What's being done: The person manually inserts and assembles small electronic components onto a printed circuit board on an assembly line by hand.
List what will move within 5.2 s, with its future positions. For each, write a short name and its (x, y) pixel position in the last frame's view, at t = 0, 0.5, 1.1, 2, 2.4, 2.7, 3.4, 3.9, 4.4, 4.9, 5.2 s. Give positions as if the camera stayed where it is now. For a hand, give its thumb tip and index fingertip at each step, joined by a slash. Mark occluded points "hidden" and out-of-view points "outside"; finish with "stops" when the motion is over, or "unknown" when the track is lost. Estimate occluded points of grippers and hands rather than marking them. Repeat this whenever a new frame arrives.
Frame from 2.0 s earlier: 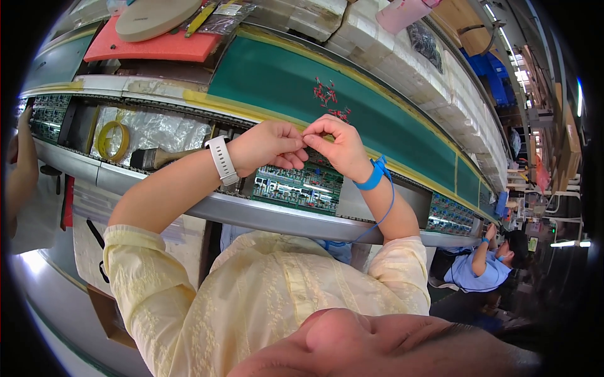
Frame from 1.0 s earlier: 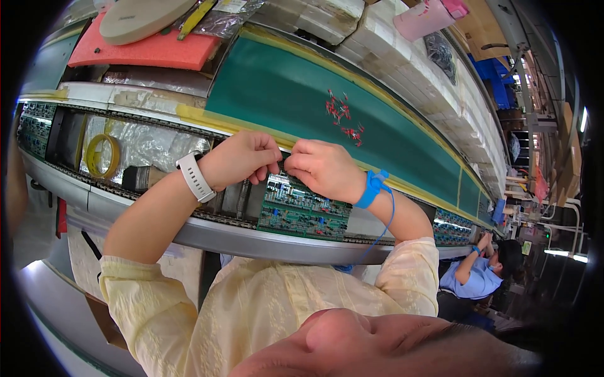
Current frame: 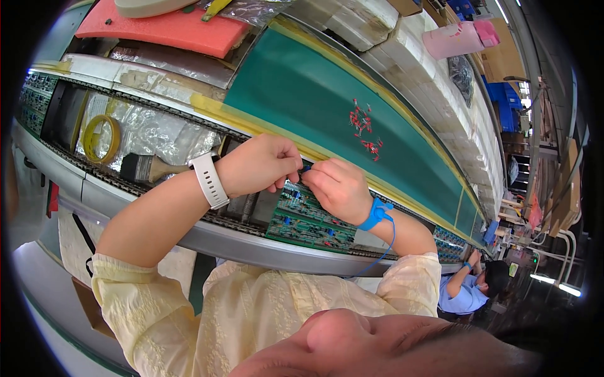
left hand: (300, 163)/(297, 171) (297, 125)/(303, 146) (289, 109)/(319, 144) (301, 152)/(299, 158) (292, 160)/(289, 167) (292, 160)/(289, 168) (298, 160)/(294, 167) (301, 159)/(297, 166) (302, 158)/(298, 165) (302, 146)/(299, 157) (292, 113)/(309, 142)
right hand: (311, 184)/(308, 179) (318, 191)/(307, 179) (293, 168)/(289, 157) (321, 174)/(320, 168) (311, 179)/(310, 180) (308, 180)/(308, 179) (311, 182)/(313, 180) (317, 183)/(316, 181) (315, 181)/(316, 180) (315, 183)/(313, 181) (314, 179)/(310, 169)

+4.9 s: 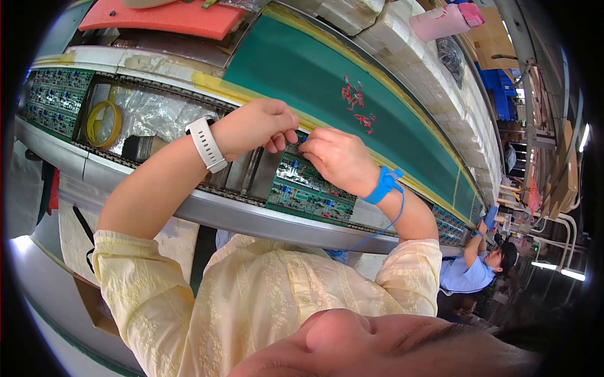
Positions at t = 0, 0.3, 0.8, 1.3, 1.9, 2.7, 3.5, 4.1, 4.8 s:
left hand: (296, 120)/(294, 131) (285, 88)/(302, 115) (288, 91)/(306, 120) (291, 99)/(307, 119) (305, 125)/(304, 131) (306, 138)/(304, 147) (297, 133)/(294, 142) unknown
right hand: (310, 156)/(308, 154) (309, 150)/(305, 139) (294, 142)/(292, 136) (301, 132)/(301, 124) (316, 134)/(317, 126) (317, 143)/(318, 137) (300, 179)/(299, 177) stops

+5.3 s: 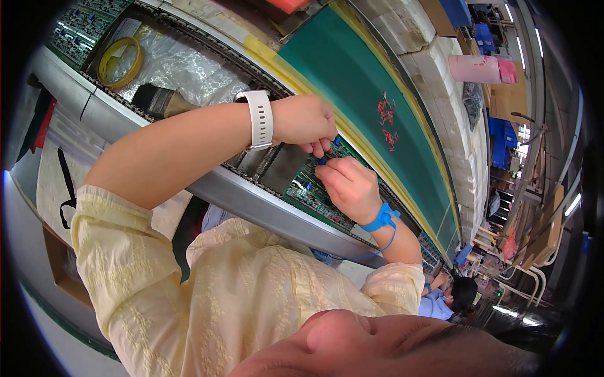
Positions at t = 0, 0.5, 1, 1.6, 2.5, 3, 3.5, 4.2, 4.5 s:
left hand: (336, 134)/(329, 141) (348, 117)/(338, 136) (346, 105)/(346, 133) (339, 141)/(333, 144) (319, 137)/(310, 145) (320, 139)/(309, 147) (321, 137)/(311, 147) (332, 130)/(322, 139) (346, 101)/(338, 132)
right hand: (327, 179)/(321, 172) (326, 182)/(321, 172) (335, 151)/(332, 142) (345, 148)/(349, 143) (323, 176)/(322, 176) (319, 178)/(320, 174) (324, 179)/(320, 176) (324, 184)/(323, 180) (331, 178)/(331, 171)

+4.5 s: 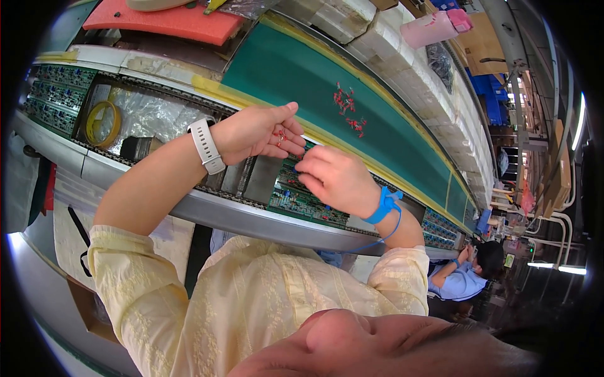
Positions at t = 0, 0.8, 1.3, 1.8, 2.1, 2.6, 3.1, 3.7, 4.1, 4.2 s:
left hand: (295, 104)/(299, 134) (300, 142)/(296, 151) (303, 150)/(293, 160) (294, 149)/(287, 159) (292, 149)/(283, 160) (292, 151)/(286, 160) (293, 152)/(288, 160) (306, 116)/(297, 146) (305, 111)/(308, 145) (303, 112)/(309, 143)
right hand: (304, 178)/(302, 171) (305, 152)/(309, 146) (315, 164)/(316, 159) (294, 205)/(294, 203) (295, 205)/(295, 203) (297, 205)/(294, 202) (301, 208)/(293, 201) (302, 211)/(292, 204) (298, 166)/(286, 159) (298, 164)/(286, 157)

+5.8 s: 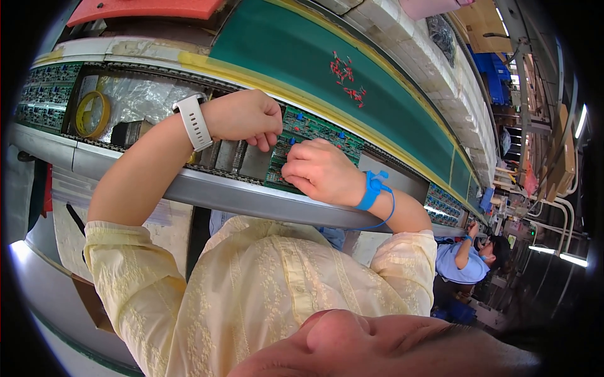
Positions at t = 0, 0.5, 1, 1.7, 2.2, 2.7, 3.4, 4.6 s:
green circuit board panel: (314, 154) (314, 154) (314, 154) (314, 154) (314, 154) (397, 188) (421, 195) (421, 195)
green circuit board panel: (47, 96) (47, 96) (47, 96) (47, 96) (47, 96) (45, 96) (83, 90) (302, 155)
left hand: (280, 127)/(275, 138) (282, 128)/(278, 138) (283, 128)/(279, 137) (284, 115)/(274, 125) (136, 79)/(147, 76) (41, 103)/(45, 93) (63, 110)/(67, 101) (326, 67)/(333, 82)
right hand: (292, 179)/(290, 178) (293, 180)/(290, 176) (297, 178)/(290, 175) (304, 183)/(297, 176) (264, 202)/(268, 176) (352, 197)/(360, 185) (379, 187)/(383, 179) (346, 73)/(346, 71)

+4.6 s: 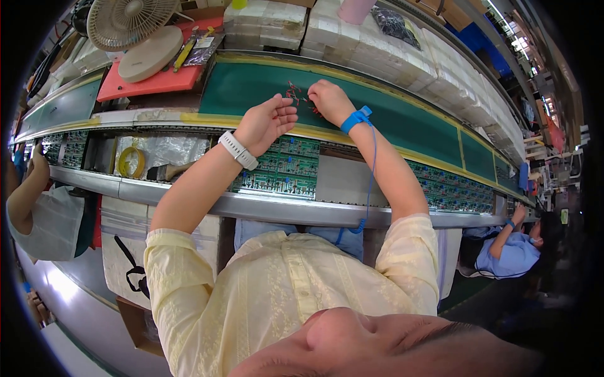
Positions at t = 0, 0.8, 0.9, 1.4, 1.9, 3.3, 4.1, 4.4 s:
left hand: (279, 96)/(293, 106) (276, 127)/(296, 141) (278, 128)/(295, 143) (291, 147)/(295, 153) (291, 149)/(293, 153) (277, 129)/(281, 133) stops
right hand: (312, 95)/(312, 94) (291, 153)/(284, 142) (294, 154)/(288, 138) (299, 153)/(299, 125) (302, 151)/(299, 145) (303, 157)/(300, 154) stops

